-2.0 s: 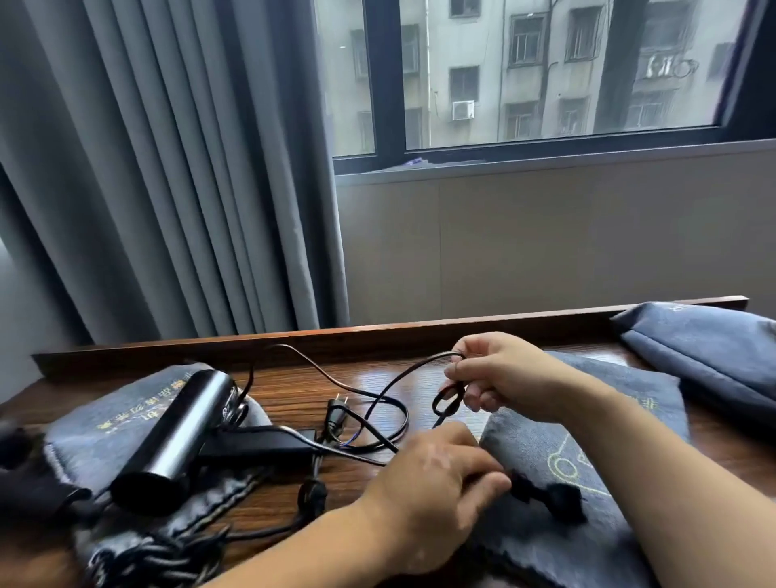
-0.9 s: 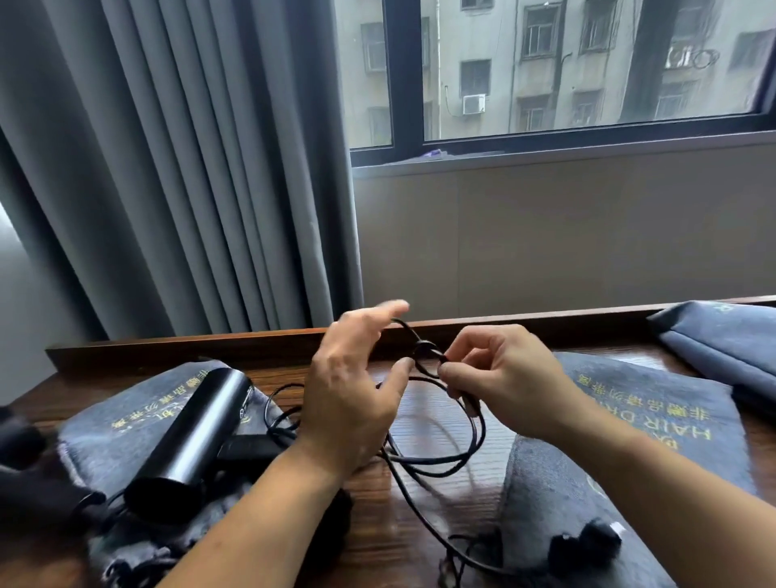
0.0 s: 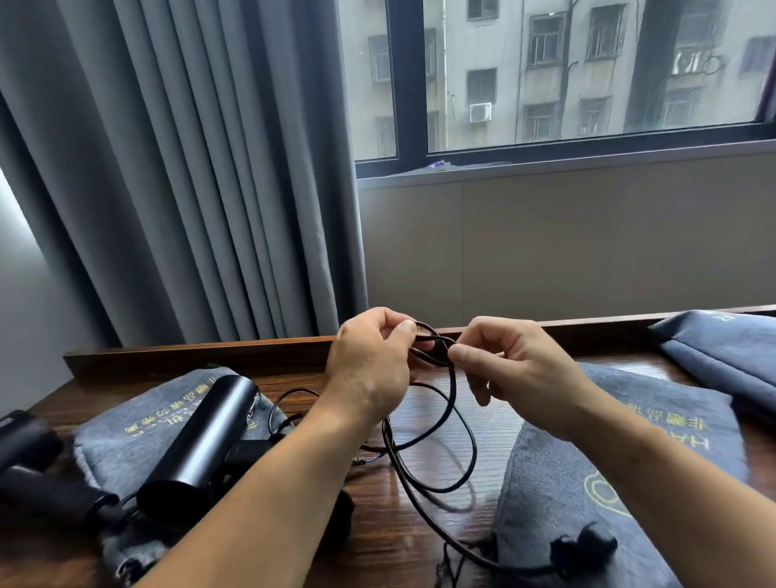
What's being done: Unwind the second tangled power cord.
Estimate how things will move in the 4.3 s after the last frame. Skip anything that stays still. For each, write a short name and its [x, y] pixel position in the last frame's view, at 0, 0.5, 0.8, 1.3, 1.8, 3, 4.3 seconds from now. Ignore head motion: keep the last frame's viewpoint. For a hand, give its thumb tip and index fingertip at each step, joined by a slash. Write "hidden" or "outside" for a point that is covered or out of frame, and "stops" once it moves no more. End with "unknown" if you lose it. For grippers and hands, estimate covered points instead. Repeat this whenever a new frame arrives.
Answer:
black power cord with plug: [430, 400] [441, 398] [435, 388] [426, 398] [416, 400] [407, 392] [417, 402]
left hand: [407, 318]/[417, 331] [432, 327]/[436, 335] [402, 332]/[410, 334] [380, 373]/[401, 348] [385, 325]/[400, 336] [338, 313]/[361, 318] [347, 342]/[375, 344]
right hand: [447, 350]/[462, 366] [462, 338]/[466, 344] [482, 341]/[485, 349] [497, 385]/[489, 380] [443, 371]/[492, 402] [458, 369]/[485, 413] [494, 543]/[495, 500]

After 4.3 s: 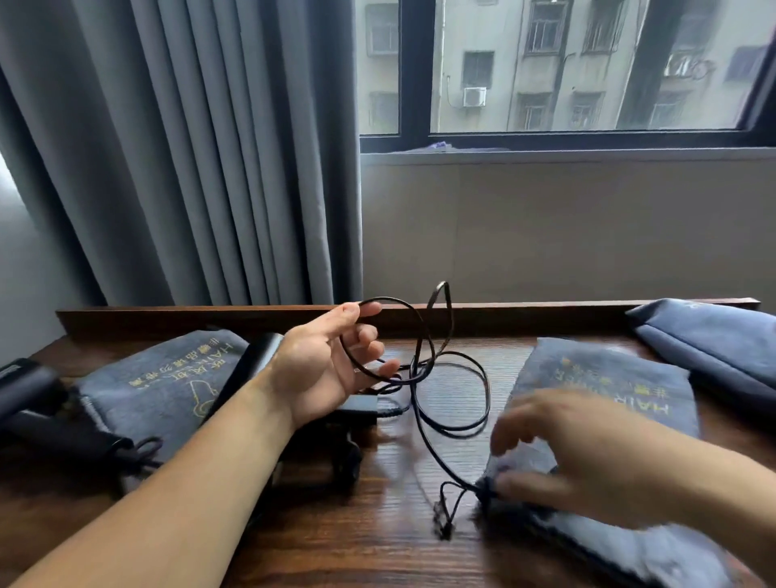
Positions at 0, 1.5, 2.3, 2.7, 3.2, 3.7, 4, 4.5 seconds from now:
black power cord with plug: [422, 364] [384, 346] [382, 352] [389, 347] [387, 356] [381, 360] [385, 353] [387, 354]
left hand: [360, 306]/[385, 309] [347, 329]/[367, 338] [305, 314]/[327, 319] [339, 321]/[353, 336] [319, 319]/[332, 328] [299, 307]/[322, 311] [304, 308]/[328, 311] [296, 311]/[320, 313]
right hand: [493, 477]/[492, 447] [409, 385]/[373, 352] [410, 351]/[402, 353] [397, 353]/[387, 342] [658, 277]/[673, 254] [582, 229]/[577, 202] [417, 359]/[407, 349] [415, 412]/[431, 392]

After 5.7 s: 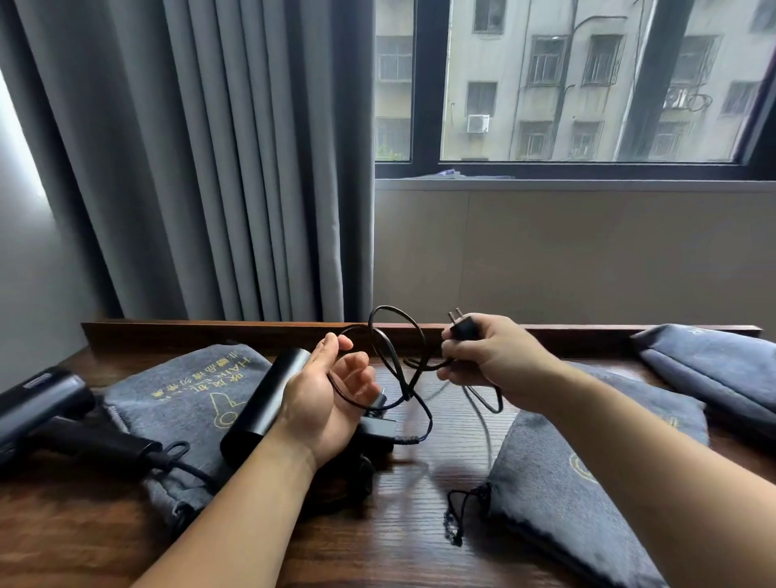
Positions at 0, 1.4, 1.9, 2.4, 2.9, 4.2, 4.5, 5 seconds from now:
black power cord with plug: [403, 370] [518, 416] [505, 415] [497, 416] [507, 394] [471, 396] [498, 385] [507, 392]
left hand: [334, 331]/[352, 345] [490, 414]/[462, 424] [450, 412]/[451, 420] [459, 397]/[467, 397] [451, 386]/[421, 390] [418, 356]/[416, 372] [491, 390]/[506, 366] [444, 361]/[491, 330]
right hand: [442, 350]/[444, 340] [576, 426]/[589, 424] [570, 404]/[601, 414] [471, 394]/[470, 375] [593, 371]/[603, 387] [480, 405]/[479, 400] [505, 389]/[504, 378] [522, 393]/[539, 381]

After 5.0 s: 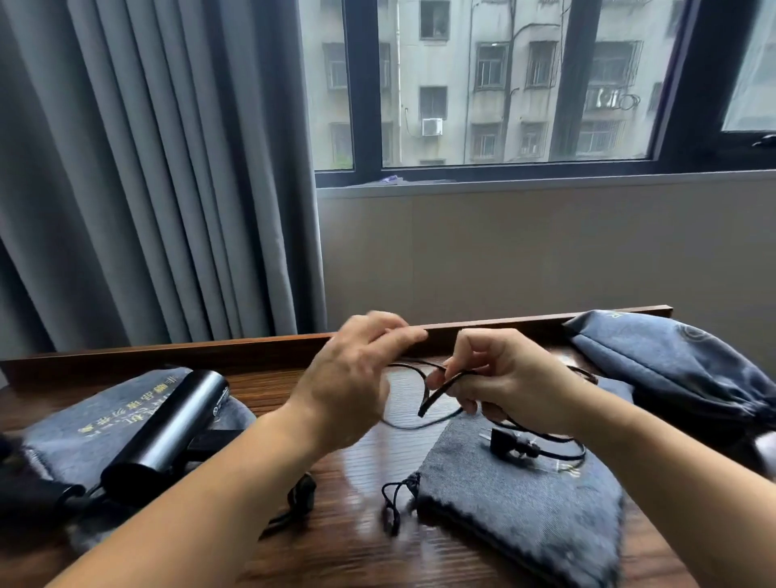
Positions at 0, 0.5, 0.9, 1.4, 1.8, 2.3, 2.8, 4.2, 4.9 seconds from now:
black power cord with plug: [434, 390] [449, 404] [458, 426] [449, 411] [449, 419] [460, 433] [449, 424] [447, 424] [374, 427]
left hand: [375, 366]/[418, 332] [367, 353]/[376, 369] [443, 379]/[438, 378] [326, 329]/[322, 367] [340, 384]/[367, 360] [388, 338]/[399, 349] [418, 403]/[433, 369] [412, 361]/[409, 355] [302, 219]/[311, 252]
right hand: [447, 389]/[460, 377] [459, 393]/[469, 382] [455, 405]/[460, 393] [467, 391]/[476, 384] [462, 385]/[471, 375] [466, 397]/[475, 384] [445, 403]/[455, 394] [461, 394]/[473, 397] [471, 448]/[490, 445]

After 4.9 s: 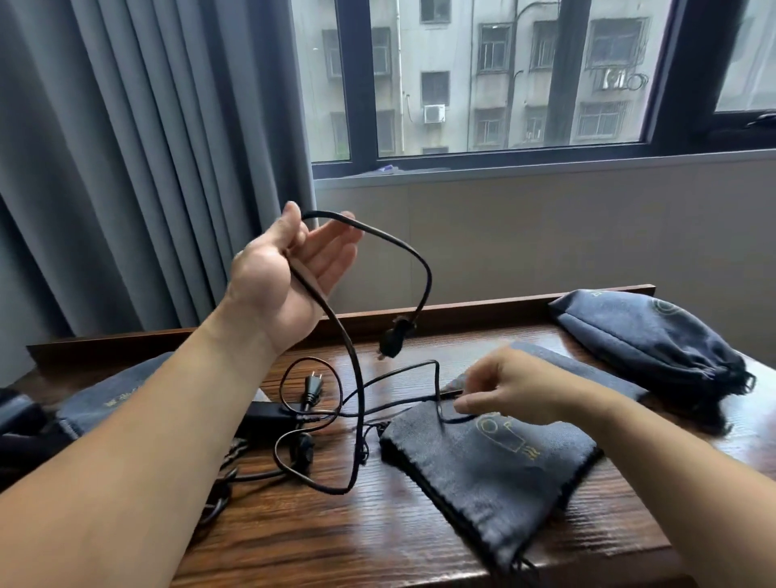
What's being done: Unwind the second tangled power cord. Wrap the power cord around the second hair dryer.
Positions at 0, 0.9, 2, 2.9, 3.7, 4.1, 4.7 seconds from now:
black folding hair dryer: [261, 421] [203, 384] [232, 320] [294, 346] [333, 368] [286, 327] [252, 287]
black power cord with plug: [358, 382] [438, 398] [452, 424] [452, 424] [452, 424] [418, 381] [370, 420]
left hand: [295, 207]/[302, 235] [229, 385]/[179, 369] [282, 302]/[252, 278] [336, 356]/[316, 284] [365, 386]/[352, 310] [311, 311]/[326, 317] [292, 271]/[264, 269]
right hand: [453, 411]/[471, 408] [511, 282]/[504, 297] [345, 365]/[366, 327] [388, 382]/[405, 334] [407, 395]/[424, 345] [406, 290]/[404, 278] [342, 368]/[344, 375]

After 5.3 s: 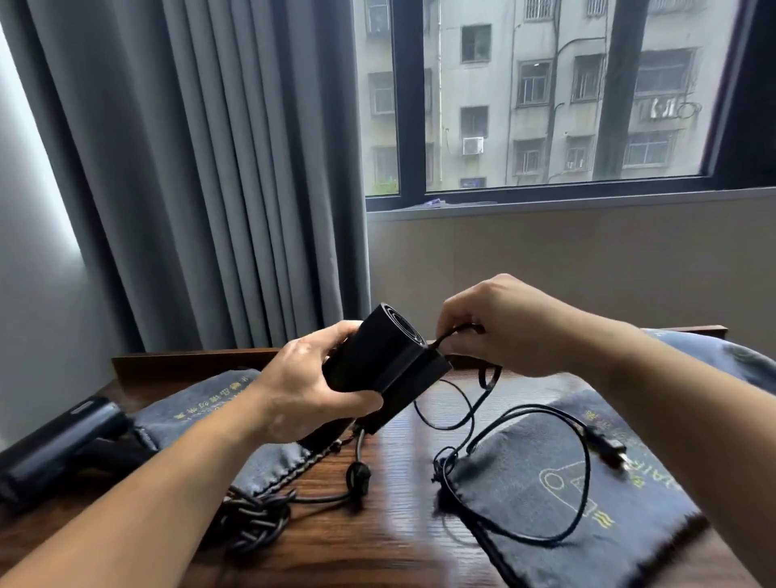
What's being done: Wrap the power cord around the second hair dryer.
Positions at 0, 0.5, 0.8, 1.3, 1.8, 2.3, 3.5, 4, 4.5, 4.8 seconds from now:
black folding hair dryer: [370, 370] [347, 323] [310, 308] [378, 389] [354, 324] [374, 354] [343, 331] [372, 320] [347, 326] [326, 320]
black power cord with plug: [491, 412] [467, 435] [432, 457] [519, 407] [474, 463] [472, 443] [435, 461] [460, 457] [530, 468] [546, 460]
left hand: [378, 399]/[383, 339] [351, 305]/[388, 318] [323, 290]/[309, 283] [387, 408]/[392, 360] [365, 305]/[361, 300] [391, 381]/[369, 321] [359, 312]/[342, 304] [398, 336]/[356, 293] [378, 328]/[334, 295] [357, 320]/[309, 293]
right hand: [442, 341]/[442, 343] [409, 349]/[414, 368] [398, 413]/[437, 419] [450, 321]/[456, 317] [417, 369]/[400, 370] [430, 361]/[429, 361] [415, 401]/[446, 411] [423, 378]/[452, 400] [462, 399]/[452, 378] [457, 403]/[467, 402]

